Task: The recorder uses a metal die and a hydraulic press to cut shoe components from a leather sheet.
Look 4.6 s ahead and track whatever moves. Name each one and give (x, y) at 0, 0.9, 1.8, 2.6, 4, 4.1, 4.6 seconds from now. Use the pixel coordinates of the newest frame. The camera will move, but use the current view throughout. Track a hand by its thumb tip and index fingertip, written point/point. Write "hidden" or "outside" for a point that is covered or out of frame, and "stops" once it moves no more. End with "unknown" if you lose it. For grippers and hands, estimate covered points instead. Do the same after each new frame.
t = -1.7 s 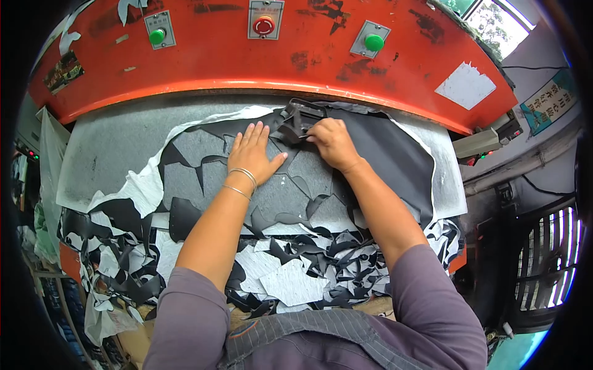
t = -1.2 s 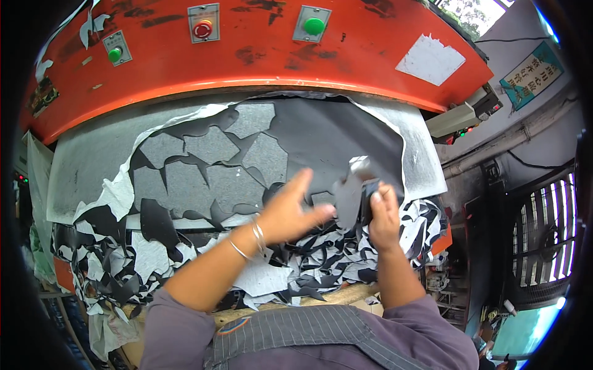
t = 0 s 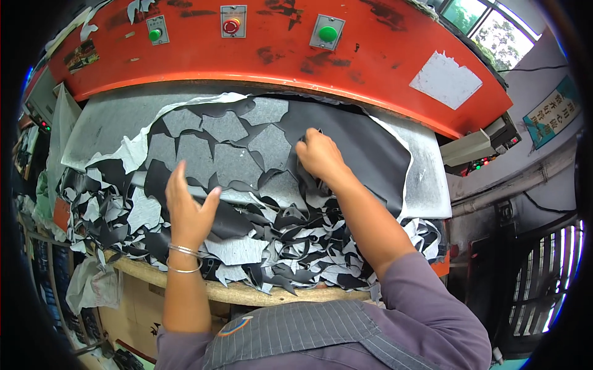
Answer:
sliding press table with grey cutting board: (255, 157) (255, 157) (255, 157) (252, 180) (268, 150) stops
left hand: (213, 189)/(191, 168) (287, 186)/(286, 167) (102, 121)/(80, 113) (262, 304)/(255, 293) (295, 146)/(300, 144) (299, 145)/(301, 144) (297, 142)/(301, 159)
right hand: (302, 143)/(309, 143) (311, 195)/(325, 158) (321, 115)/(353, 108) (279, 299)/(280, 291) (327, 152)/(318, 138) (318, 146)/(305, 135) (325, 139)/(323, 134)

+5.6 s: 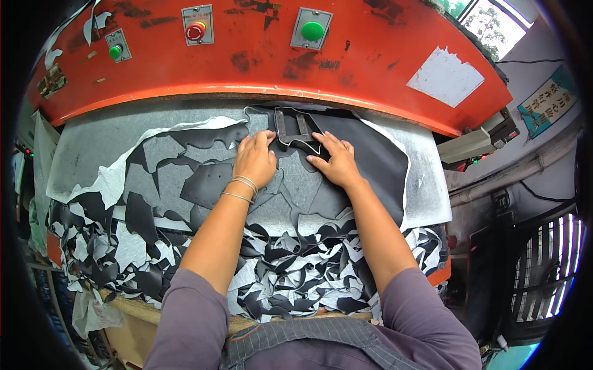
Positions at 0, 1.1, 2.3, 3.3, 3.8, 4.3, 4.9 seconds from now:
metal cutting die: (298, 129) hidden (290, 127) (360, 179) (347, 160) (341, 171) (340, 182)
cut black leather piece: hidden hidden hidden (315, 166) (303, 134) (224, 192) (227, 197)
left hand: (270, 152)/(269, 136) (84, 138)/(71, 120) (258, 134)/(257, 101) (331, 190)/(338, 160) (297, 139)/(290, 149) (207, 181)/(200, 167) (316, 223)/(311, 194)
right hand: (308, 160)/(317, 134) (288, 109)/(317, 103) (267, 134)/(294, 119) (361, 176)/(345, 166) (339, 162)/(358, 161) (355, 167)/(353, 170) (347, 204)/(357, 175)

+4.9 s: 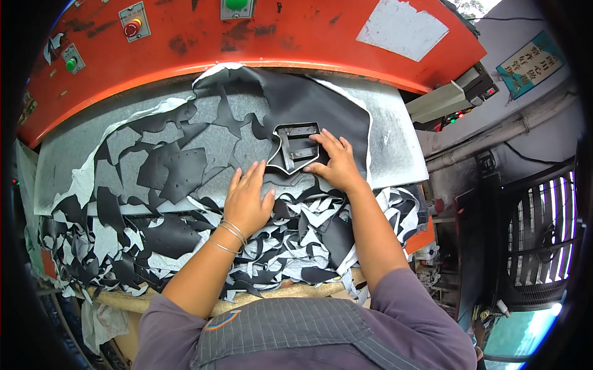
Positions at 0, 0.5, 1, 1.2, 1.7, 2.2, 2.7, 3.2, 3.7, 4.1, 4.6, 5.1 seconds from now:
metal cutting die: (296, 147) (295, 150) (296, 153) (296, 158) (296, 149) (294, 148) (297, 151) (298, 154) hidden hidden hidden (299, 132)
large black leather sheet: (296, 116) (296, 116) (291, 130) (288, 140) (297, 113) (294, 113) (290, 119) (293, 141) (327, 112) stops
sliding press table with grey cutting board: (232, 153) (232, 153) (226, 164) (224, 167) (225, 157) (229, 156) (229, 156) (222, 166) (203, 193) (203, 193) (227, 189) (266, 149)
left hand: (271, 193)/(262, 162) (271, 196)/(262, 166) (272, 201)/(261, 170) (272, 206)/(260, 176) (266, 184)/(269, 162) (265, 82)/(248, 74) (265, 201)/(253, 165) (270, 210)/(253, 169) (44, 179)/(37, 180) (52, 199)/(36, 196) (252, 302)/(244, 292) (280, 199)/(277, 180)
right hand: (305, 170)/(314, 139) (302, 177)/(314, 141) (302, 179)/(313, 140) (301, 183)/(312, 143) (302, 176)/(312, 139) (304, 175)/(312, 139) (306, 176)/(315, 144) (305, 182)/(314, 150) (255, 166)/(283, 119) (234, 244)/(262, 226) (266, 295)/(267, 284) (269, 152)/(305, 130)

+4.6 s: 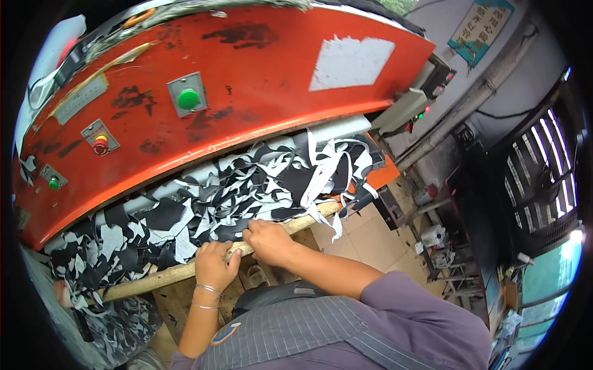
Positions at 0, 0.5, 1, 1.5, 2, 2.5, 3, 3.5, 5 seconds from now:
metal cutting die: hidden (248, 119) (283, 123) (282, 122) (284, 121) (285, 120) (283, 118) hidden (312, 108)
sliding press table with grey cutting board: (208, 176) (229, 139) stops
cut black leather piece: hidden hidden (254, 114) (249, 137) (190, 139) (198, 139) stops
left hand: (239, 253)/(231, 246) (242, 161)/(238, 150) (258, 143)/(245, 118) (246, 135)/(234, 129) (185, 135)/(177, 136) (275, 139)/(267, 128) (255, 135)/(242, 120) (62, 185)/(47, 187) (262, 159)/(256, 157)
right hand: (255, 252)/(251, 238) (230, 135)/(253, 118) (277, 122)/(266, 121) (290, 136)/(288, 115) (293, 138)/(301, 115) (299, 144)/(308, 123) (304, 141)/(317, 119) (180, 101)/(201, 86) (315, 124)/(309, 113)

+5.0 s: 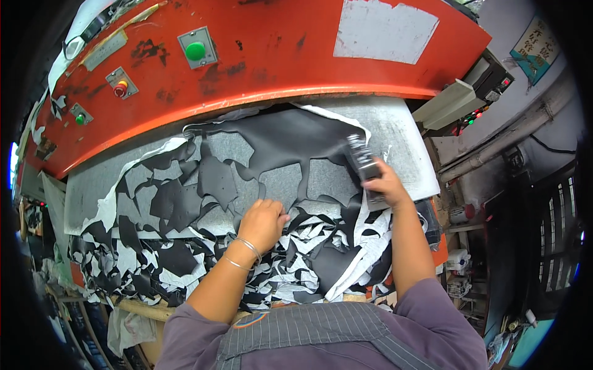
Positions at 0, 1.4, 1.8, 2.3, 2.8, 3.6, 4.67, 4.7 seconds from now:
metal cutting die: (365, 169) (266, 152) (264, 147) (253, 167) (253, 167) (253, 167) (313, 148) (318, 145)
sliding press table with grey cutting board: (250, 176) (250, 176) (250, 176) (250, 176) (250, 176) (238, 176) (246, 167) (246, 167)
left hand: (287, 220)/(280, 216) (249, 203)/(237, 181) (262, 195)/(250, 172) (221, 190)/(202, 166) (83, 206)/(72, 195) (247, 313)/(245, 310) (255, 186)/(251, 179) (249, 188)/(245, 184)
right hand: (364, 186)/(360, 162) (275, 182)/(287, 141) (277, 179)/(287, 139) (275, 183)/(293, 135) (165, 176)/(184, 155) (272, 319)/(273, 299) (306, 176)/(310, 153) (315, 169)/(321, 146)

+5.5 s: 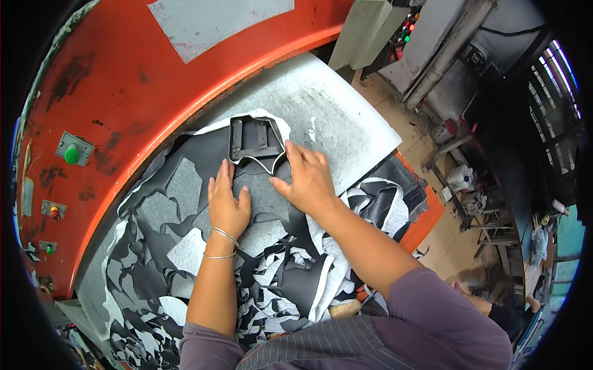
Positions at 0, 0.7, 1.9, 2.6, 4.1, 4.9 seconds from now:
metal cutting die: (256, 143) (255, 160) hidden (259, 158) (224, 168) (220, 184)
sliding press table with grey cutting board: (213, 199) (213, 199) (209, 230) (208, 215) stops
cut black leather piece: hidden hidden hidden hidden (306, 255) (279, 313)
left hand: (243, 189)/(223, 161) (171, 232)/(151, 211) (264, 353)/(260, 350) (250, 212)/(232, 189) (287, 273)/(294, 261) (228, 225)/(211, 208)
right hand: (274, 180)/(291, 143) (286, 199)/(308, 156) (293, 340)/(283, 334) (274, 169)/(270, 141) (218, 162)/(242, 133) (257, 185)/(231, 153)

